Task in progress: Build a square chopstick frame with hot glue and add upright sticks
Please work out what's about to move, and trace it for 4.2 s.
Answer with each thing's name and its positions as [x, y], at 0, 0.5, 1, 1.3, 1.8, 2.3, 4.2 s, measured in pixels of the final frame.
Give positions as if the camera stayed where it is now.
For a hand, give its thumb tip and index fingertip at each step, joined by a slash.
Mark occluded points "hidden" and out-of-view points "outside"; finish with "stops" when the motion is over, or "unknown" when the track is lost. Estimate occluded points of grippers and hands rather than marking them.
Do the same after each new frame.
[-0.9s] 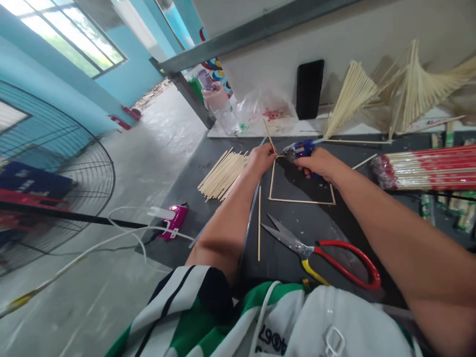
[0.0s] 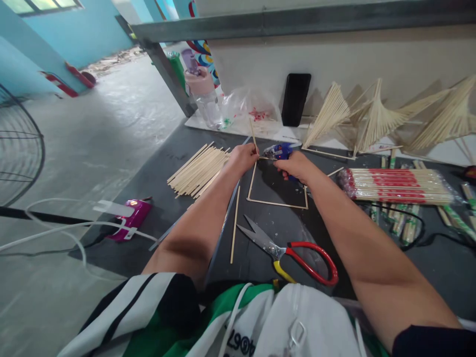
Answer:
blue hot glue gun: [280, 152] [289, 145] [361, 94] [374, 88] [361, 94] [352, 98] hidden
right hand: [274, 167]/[278, 169] [278, 160]/[282, 162] [331, 116]/[337, 120] [340, 113]/[350, 119] [333, 119]/[339, 124] [327, 120]/[335, 128] unknown

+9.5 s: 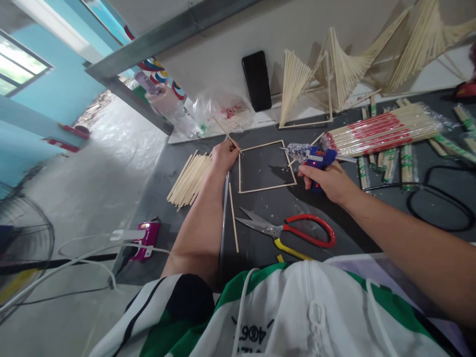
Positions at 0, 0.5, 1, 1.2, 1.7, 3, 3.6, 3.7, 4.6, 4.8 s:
blue hot glue gun: [315, 157] [316, 158] [315, 159] [316, 159] [316, 159] [322, 153] [341, 144] [346, 143] [335, 163] [336, 172]
wooden chopstick: [309, 147] [309, 147] [309, 147] [309, 147] [309, 147] [309, 147] [300, 145] [299, 144] [257, 164] [257, 165]
right hand: [299, 169]/[302, 177] [300, 169]/[302, 177] [300, 169]/[302, 176] [299, 170]/[302, 177] [299, 169]/[302, 176] [304, 162]/[306, 170] [321, 151]/[320, 158] [323, 151]/[322, 157] [317, 178]/[325, 179] [317, 186]/[328, 189]

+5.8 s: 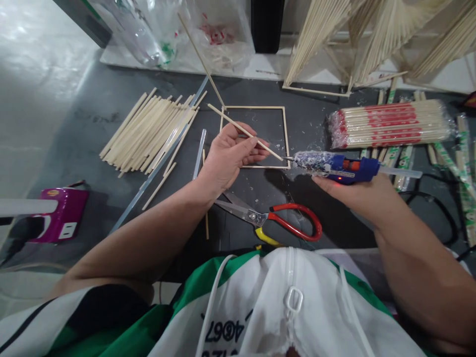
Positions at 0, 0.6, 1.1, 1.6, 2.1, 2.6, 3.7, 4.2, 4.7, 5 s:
blue hot glue gun: [341, 168] [340, 167] [340, 166] [360, 141] [353, 143] [347, 144] [332, 150] stops
wooden chopstick: [245, 132] [245, 133] [245, 133] [261, 134] [280, 126] [284, 140] [295, 168] [288, 139] [290, 128] [288, 126]
left hand: [262, 138]/[252, 135] [262, 137]/[252, 135] [261, 136]/[251, 135] [265, 138]/[254, 136] [281, 139]/[268, 134] [284, 157]/[282, 155] [288, 174]/[298, 167] [293, 161]/[290, 160] [294, 157]/[287, 156] [291, 157]/[286, 156]
right hand: [314, 176]/[320, 179] [312, 178]/[319, 179] [314, 176]/[318, 174] [329, 151]/[335, 157] [325, 145]/[326, 156] [318, 146]/[323, 157] [305, 154]/[308, 159] [303, 155]/[307, 158] stops

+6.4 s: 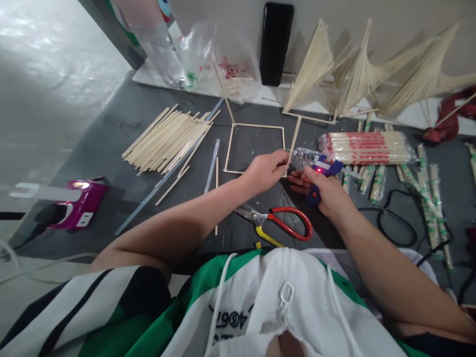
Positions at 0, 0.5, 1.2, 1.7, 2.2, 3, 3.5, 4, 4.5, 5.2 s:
blue hot glue gun: [320, 166] [317, 165] [320, 163] [321, 164] [319, 164] [322, 164] [322, 164] [324, 165] [325, 182] [322, 182]
right hand: [302, 167]/[302, 174] [303, 169]/[303, 176] [303, 168]/[302, 175] [303, 168]/[302, 175] [303, 168]/[303, 174] [304, 166]/[303, 173] [302, 165]/[304, 172] [304, 165]/[305, 172] [313, 193]/[313, 189] [309, 191]/[310, 186]

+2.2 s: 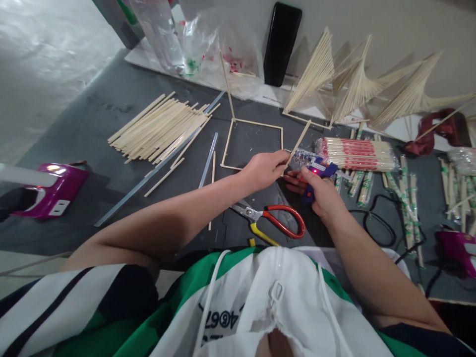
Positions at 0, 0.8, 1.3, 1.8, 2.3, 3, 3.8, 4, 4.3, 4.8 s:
blue hot glue gun: [316, 166] [318, 166] [318, 166] [321, 167] [320, 183] [317, 183] [320, 183] [323, 181] [335, 174] [326, 165]
right hand: [301, 168]/[299, 175] [302, 167]/[300, 174] [300, 165]/[300, 173] [302, 166]/[301, 173] [308, 193]/[307, 190] [303, 191]/[304, 187] [306, 192]/[309, 189] [308, 190]/[310, 186] [313, 185]/[318, 185] [305, 174]/[306, 174]

